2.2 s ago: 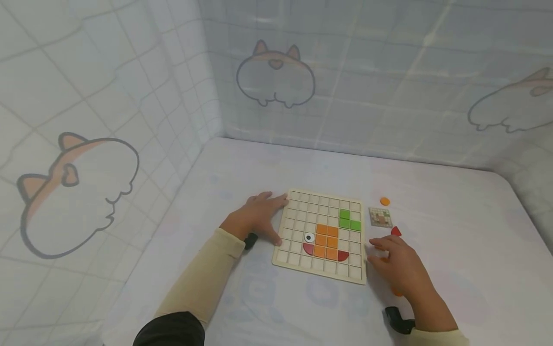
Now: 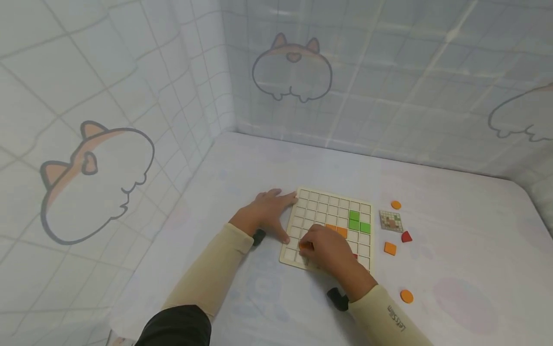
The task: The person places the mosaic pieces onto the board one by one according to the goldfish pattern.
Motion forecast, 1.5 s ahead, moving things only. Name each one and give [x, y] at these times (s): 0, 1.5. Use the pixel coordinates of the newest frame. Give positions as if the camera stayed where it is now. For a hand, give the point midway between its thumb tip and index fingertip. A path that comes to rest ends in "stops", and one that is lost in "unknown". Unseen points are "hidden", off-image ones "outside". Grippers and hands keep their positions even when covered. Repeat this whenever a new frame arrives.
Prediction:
right hand: [293, 252] [391, 290]

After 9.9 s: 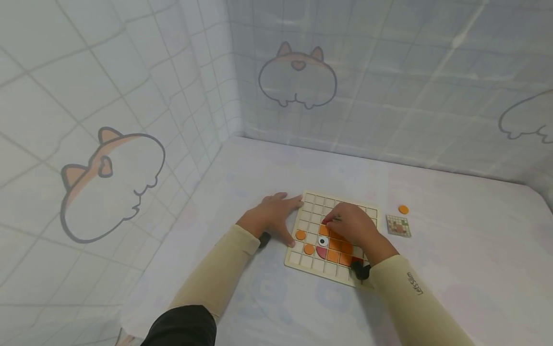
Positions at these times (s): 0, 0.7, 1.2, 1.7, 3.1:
orange round tile: [404, 210] [404, 210] [404, 210] [404, 208] [304, 212]
right hand: [319, 226] [355, 213] [388, 208] [394, 210] [296, 218]

